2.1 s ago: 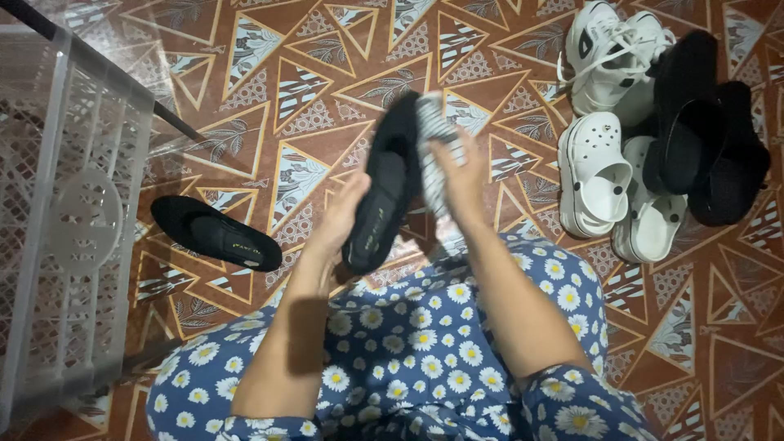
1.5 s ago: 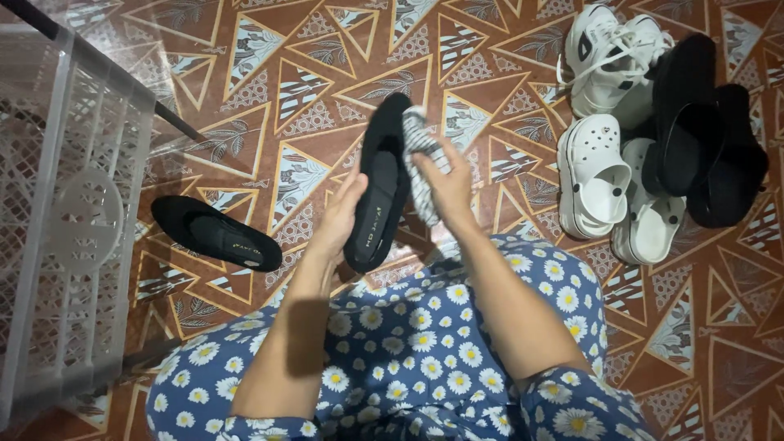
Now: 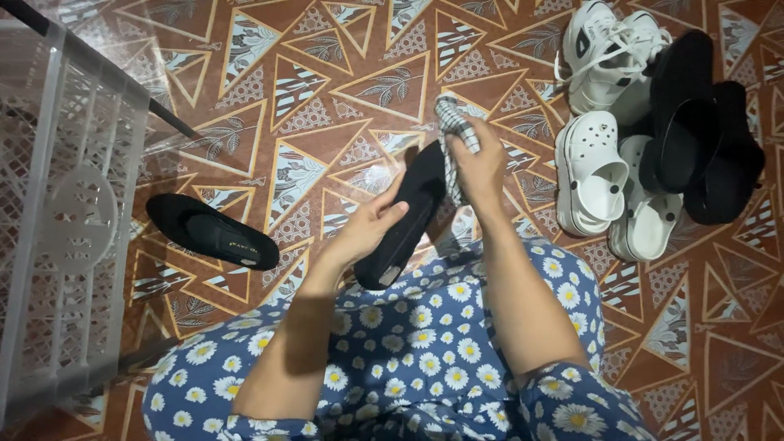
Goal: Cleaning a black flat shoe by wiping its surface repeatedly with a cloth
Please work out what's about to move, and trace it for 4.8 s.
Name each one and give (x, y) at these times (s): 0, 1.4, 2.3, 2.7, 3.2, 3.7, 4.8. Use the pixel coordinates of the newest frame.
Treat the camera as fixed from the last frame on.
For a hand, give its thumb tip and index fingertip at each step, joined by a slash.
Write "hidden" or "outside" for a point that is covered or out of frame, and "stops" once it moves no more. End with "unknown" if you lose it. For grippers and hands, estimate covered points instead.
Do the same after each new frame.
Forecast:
black flat shoe: (407, 217) (396, 202) (357, 174) (365, 175) (374, 173) (347, 169) (354, 170)
black and white checked cloth: (454, 141) (434, 155) (386, 172) (396, 166) (410, 159) (376, 186) (390, 171)
left hand: (404, 204)/(400, 169) (395, 192)/(384, 161) (343, 171)/(344, 159) (351, 174)/(354, 165) (356, 174)/(356, 162) (339, 165)/(338, 157) (346, 167)/(362, 174)
right hand: (448, 143)/(454, 123) (430, 149)/(436, 133) (377, 178)/(385, 154) (392, 174)/(404, 149) (403, 161)/(410, 138) (371, 191)/(374, 166) (385, 180)/(400, 156)

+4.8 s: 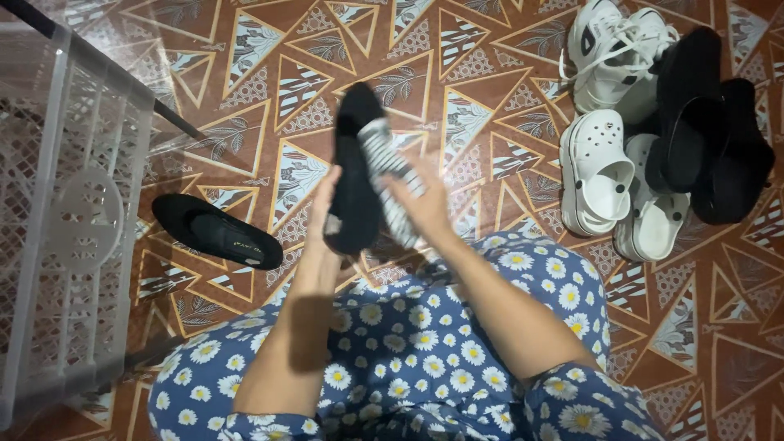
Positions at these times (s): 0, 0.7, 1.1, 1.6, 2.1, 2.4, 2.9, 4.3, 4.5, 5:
black flat shoe: (354, 170) (322, 170) (350, 164) (308, 173) (293, 183) (307, 186) (360, 167) (411, 200) (402, 196) (409, 216)
black and white checked cloth: (390, 172) (363, 202) (385, 181) (365, 201) (356, 210) (370, 194) (398, 170) (479, 131) (458, 136) (469, 134)
left hand: (346, 167)/(362, 174) (306, 158)/(333, 158) (331, 157)/(342, 146) (292, 157)/(312, 153) (275, 177)/(256, 187) (289, 180)/(270, 186) (349, 167)/(350, 159) (381, 188)/(379, 160) (391, 190)/(390, 159) (409, 212)/(407, 173)
right hand: (385, 180)/(399, 156) (357, 210)/(358, 182) (379, 184)/(382, 160) (361, 205)/(362, 183) (351, 222)/(353, 197) (367, 203)/(370, 178) (394, 170)/(404, 155) (467, 123)/(482, 110) (449, 133)/(469, 115) (463, 135)/(474, 116)

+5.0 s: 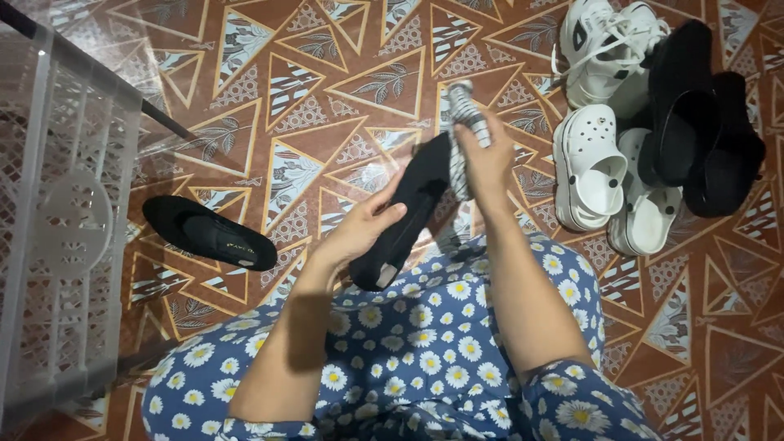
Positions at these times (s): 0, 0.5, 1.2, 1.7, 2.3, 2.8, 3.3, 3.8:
black flat shoe: (405, 213) (399, 211) (401, 201) (387, 197) (381, 194) (383, 195) (402, 192) (398, 189)
black and white checked cloth: (464, 130) (428, 146) (435, 149) (393, 163) (386, 161) (389, 158) (447, 132) (461, 126)
left hand: (405, 209)/(403, 169) (412, 218)/(403, 169) (402, 222)/(396, 180) (392, 215)/(384, 185) (392, 205)/(381, 178) (396, 203)/(386, 178) (405, 199)/(396, 172) (378, 178)/(394, 190)
right hand: (458, 131)/(470, 112) (426, 149)/(432, 126) (435, 155)/(439, 136) (394, 182)/(396, 157) (391, 179)/(391, 154) (393, 181)/(389, 153) (440, 127)/(454, 111) (451, 119)/(464, 105)

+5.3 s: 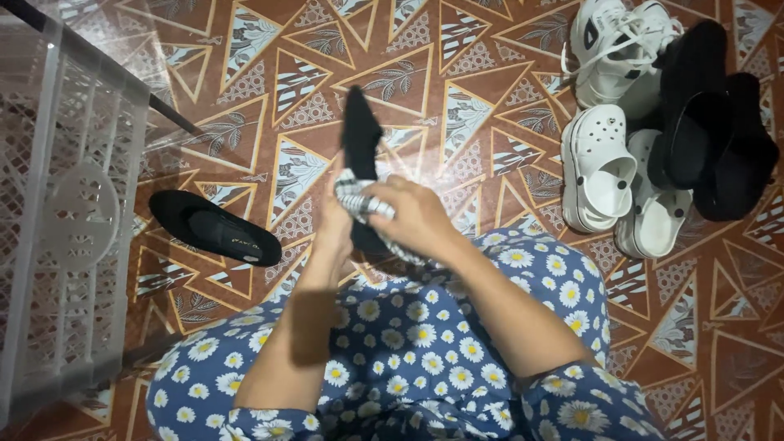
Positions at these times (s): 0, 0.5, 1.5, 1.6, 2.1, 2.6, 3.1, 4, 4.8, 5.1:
black flat shoe: (363, 168) (374, 164) (365, 150) (397, 172) (396, 192) (413, 200) (417, 195) (372, 162) (375, 166) (368, 165)
black and white checked cloth: (368, 205) (379, 189) (362, 198) (390, 160) (394, 164) (458, 129) (470, 124) (406, 156) (411, 149) (401, 160)
left hand: (350, 184)/(340, 153) (356, 183)/(351, 161) (345, 159)/(350, 147) (384, 180)/(390, 173) (410, 206)/(397, 177) (416, 207)/(403, 171) (410, 203)/(406, 175) (358, 168)/(375, 168) (357, 171)/(376, 175) (354, 172)/(372, 176)
right hand: (371, 217)/(363, 198) (385, 201)/(377, 176) (373, 219)/(367, 193) (397, 183)/(396, 152) (402, 184)/(397, 155) (454, 134)/(465, 112) (460, 123)/(472, 103) (393, 162)/(402, 137) (406, 153)/(419, 131) (398, 166)/(409, 144)

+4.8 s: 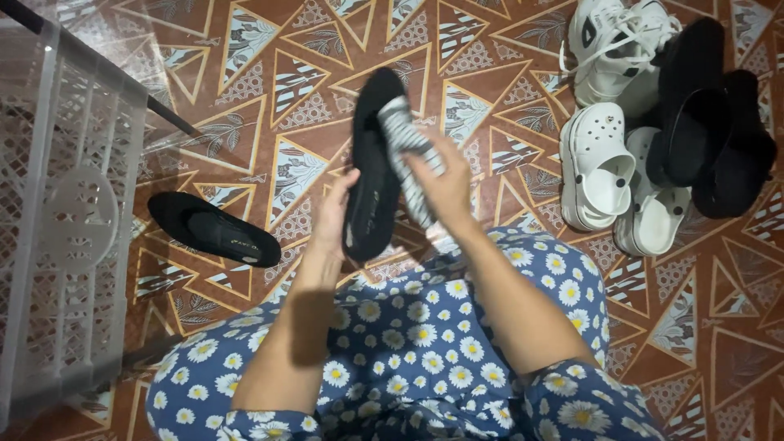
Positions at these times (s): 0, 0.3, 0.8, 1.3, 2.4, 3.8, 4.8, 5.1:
black flat shoe: (374, 167) (367, 166) (379, 168) (328, 156) (306, 175) (372, 160) (397, 178) (404, 192)
black and white checked cloth: (409, 149) (399, 161) (419, 152) (363, 198) (351, 212) (406, 156) (452, 130) (467, 125)
left hand: (356, 172)/(375, 176) (353, 174)/(371, 177) (363, 172)/(382, 176) (322, 169)/(343, 168) (292, 170)/(318, 168) (356, 163)/(377, 177) (386, 183)/(391, 173) (398, 191)/(399, 178)
right hand: (405, 154)/(417, 131) (396, 167)/(408, 145) (412, 149)/(421, 129) (361, 204)/(363, 178) (342, 223)/(346, 196) (407, 158)/(420, 140) (440, 125)/(457, 112) (460, 119)/(479, 105)

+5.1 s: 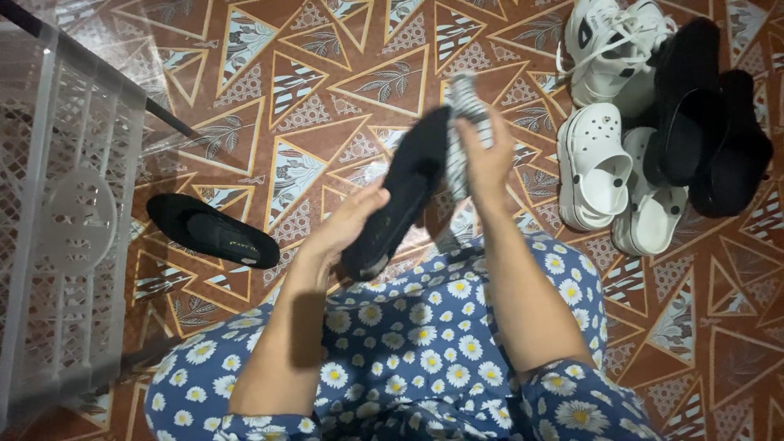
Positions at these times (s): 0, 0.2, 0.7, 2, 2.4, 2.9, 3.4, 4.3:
black flat shoe: (402, 194) (404, 202) (406, 212) (401, 206) (387, 192) (384, 194) (393, 194) (385, 191)
black and white checked cloth: (464, 126) (466, 128) (467, 127) (454, 128) (400, 146) (394, 152) (431, 140) (403, 152)
left hand: (396, 192)/(397, 179) (393, 200)/(395, 180) (403, 207)/(402, 180) (402, 210)/(399, 175) (395, 202)/(385, 172) (386, 195)/(375, 170) (394, 196)/(384, 163) (395, 204)/(385, 174)
right hand: (457, 121)/(476, 106) (457, 128)/(469, 113) (457, 126)/(468, 111) (451, 131)/(460, 114) (403, 166)/(401, 137) (393, 173)/(396, 147) (419, 139)/(430, 125) (403, 168)/(404, 144)

